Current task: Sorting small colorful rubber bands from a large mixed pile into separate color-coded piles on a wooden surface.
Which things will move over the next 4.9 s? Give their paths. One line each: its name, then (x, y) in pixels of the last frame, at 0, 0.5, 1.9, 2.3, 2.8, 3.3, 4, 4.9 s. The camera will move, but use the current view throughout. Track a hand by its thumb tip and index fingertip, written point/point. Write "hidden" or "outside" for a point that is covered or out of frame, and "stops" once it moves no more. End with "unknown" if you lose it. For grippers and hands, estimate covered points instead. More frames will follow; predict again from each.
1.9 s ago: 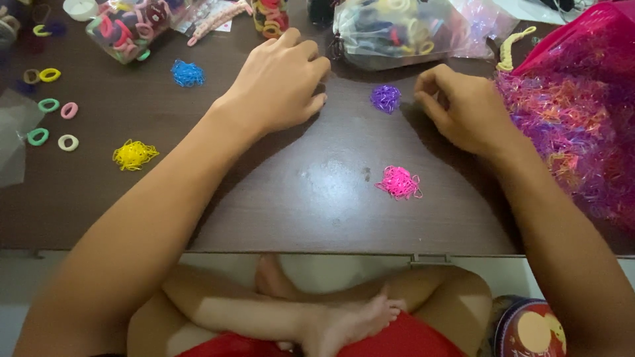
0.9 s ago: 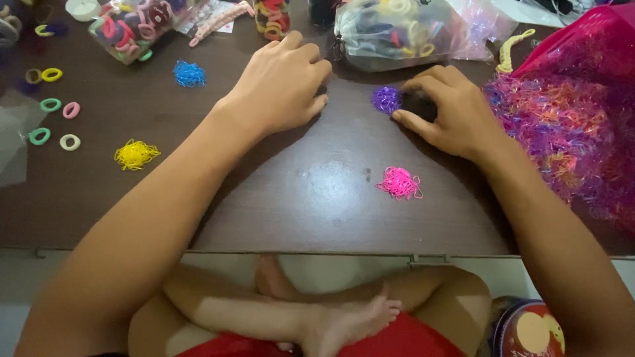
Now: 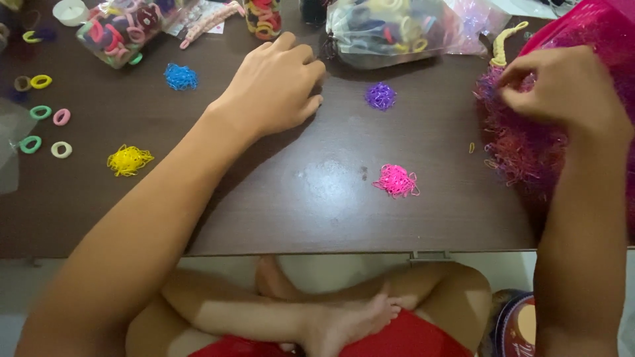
right hand: (516, 91)/(506, 79) (522, 88)/(516, 75) (457, 126)/(448, 114) (461, 123)/(454, 114) (503, 81)/(493, 72) (514, 112)/(515, 99) (506, 104)/(501, 99) (442, 158)/(427, 145)

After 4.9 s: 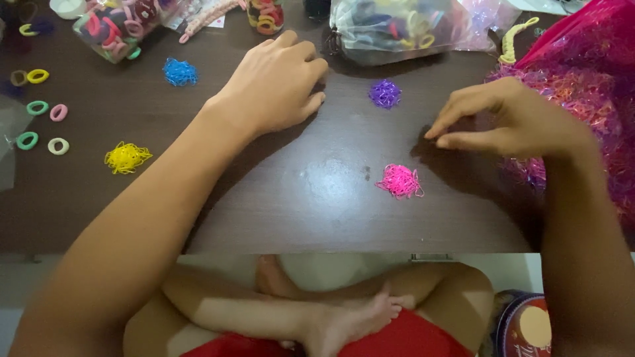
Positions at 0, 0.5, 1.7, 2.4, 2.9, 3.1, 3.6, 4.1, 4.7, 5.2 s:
yellow rubber band: (478, 145) (478, 145) (478, 147) (393, 116) hidden hidden hidden hidden hidden hidden
left hand: (318, 90)/(315, 74) (318, 91)/(316, 75) (368, 114)/(361, 114) (378, 125)/(382, 100) (356, 97)/(355, 95) (259, 54)/(254, 45) (119, 143)/(124, 134) (159, 160)/(135, 123) (152, 166)/(142, 137) (151, 168)/(151, 144)
right hand: (448, 154)/(433, 141) (475, 125)/(459, 111) (492, 151)/(482, 140) (406, 120)/(402, 111) (397, 109)/(401, 99) (404, 102)/(413, 99) (505, 157)/(516, 130) (476, 246)/(484, 225) (492, 192)/(509, 173) (497, 177)/(500, 169)

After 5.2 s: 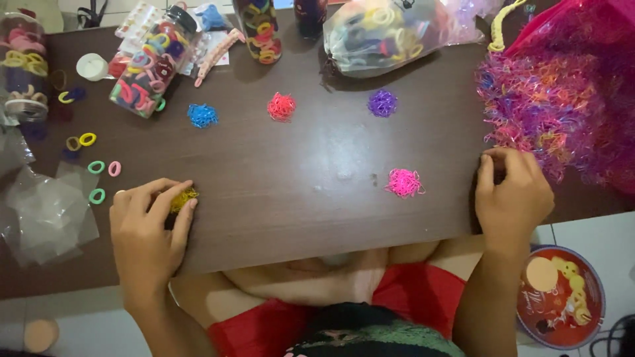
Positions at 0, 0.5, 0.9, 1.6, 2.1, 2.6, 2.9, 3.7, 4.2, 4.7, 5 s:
left hand: (192, 203)/(188, 185) (193, 204)/(191, 183) (194, 201)/(180, 171) (385, 145)/(395, 131) (378, 159)/(383, 141) stops
right hand: (491, 160)/(493, 152) (494, 160)/(495, 152) (540, 176)/(542, 165) (496, 164)/(502, 163) (513, 166)/(512, 158) (494, 171)/(497, 162) (493, 170)/(496, 166) (503, 168)/(502, 167) (480, 178)/(480, 175) (471, 188)/(469, 187) (480, 182)/(480, 179)

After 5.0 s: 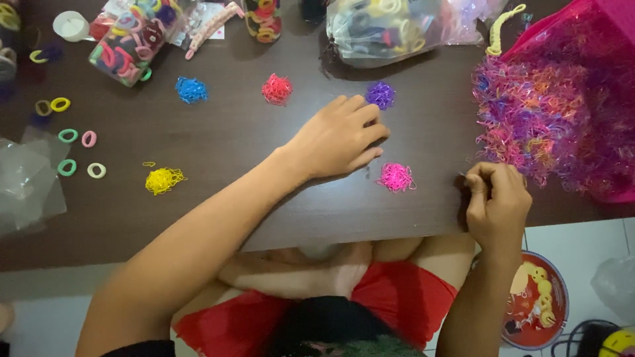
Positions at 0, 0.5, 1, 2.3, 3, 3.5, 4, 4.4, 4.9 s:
blue rubber band: (463, 176) (439, 157) (418, 163) hidden hidden hidden hidden hidden hidden
left hand: (377, 149)/(381, 133) (401, 153)/(400, 131) (418, 163)/(407, 154) (311, 45)/(307, 40) (376, 152)/(376, 142) stops
right hand: (474, 179)/(474, 176) (453, 155)/(445, 162) (425, 159)/(419, 165) (502, 158)/(504, 152) (495, 151)/(499, 135) (499, 138)/(498, 127) (494, 129)/(493, 125) (502, 131)/(500, 123) (476, 115)/(478, 117)

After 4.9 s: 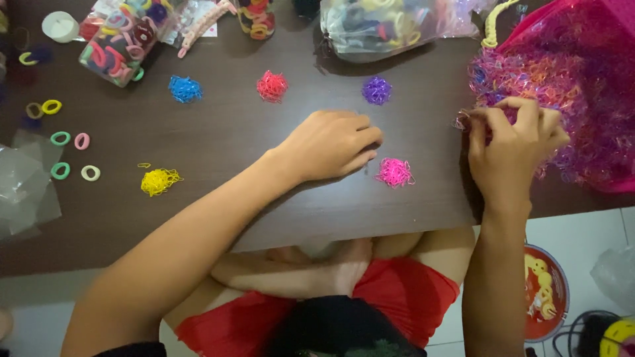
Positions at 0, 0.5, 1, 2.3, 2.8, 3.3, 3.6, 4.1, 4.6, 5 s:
left hand: (369, 152)/(369, 140) (369, 151)/(369, 140) (373, 151)/(373, 139) (265, 60)/(259, 60) (277, 63)/(266, 39) (272, 100)/(288, 64) (272, 91)/(286, 69) (275, 90)/(284, 65) stops
right hand: (474, 112)/(476, 114) (475, 118)/(480, 117) (448, 127)/(449, 124) (490, 115)/(488, 109) (491, 126)/(492, 117) (493, 126)/(494, 118) (450, 149)/(460, 132) (490, 138)/(497, 116) (500, 138)/(491, 136) (479, 138)/(479, 131)

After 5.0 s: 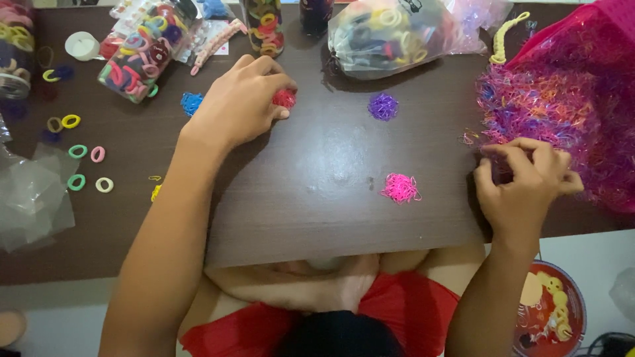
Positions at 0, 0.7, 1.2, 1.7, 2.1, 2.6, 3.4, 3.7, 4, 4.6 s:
purple rubber band: hidden hidden hidden (493, 172) (480, 169) (425, 160) (416, 137) (395, 109) hidden hidden
left hand: (282, 111)/(292, 87) (281, 111)/(290, 86) (280, 111)/(289, 87) (278, 111)/(289, 89) (277, 112)/(288, 89) (278, 110)/(287, 87) (276, 111)/(286, 89) (275, 112)/(285, 90) (277, 111)/(286, 88) (317, 113)/(329, 87)
right hand: (489, 158)/(488, 151) (533, 162)/(513, 154) (538, 177)/(513, 165) (499, 178)/(499, 169) (488, 169)/(490, 167) (430, 169)/(429, 158) (425, 142)/(433, 136) (403, 112)/(407, 105) (415, 126)/(406, 123) (426, 125)/(405, 104)

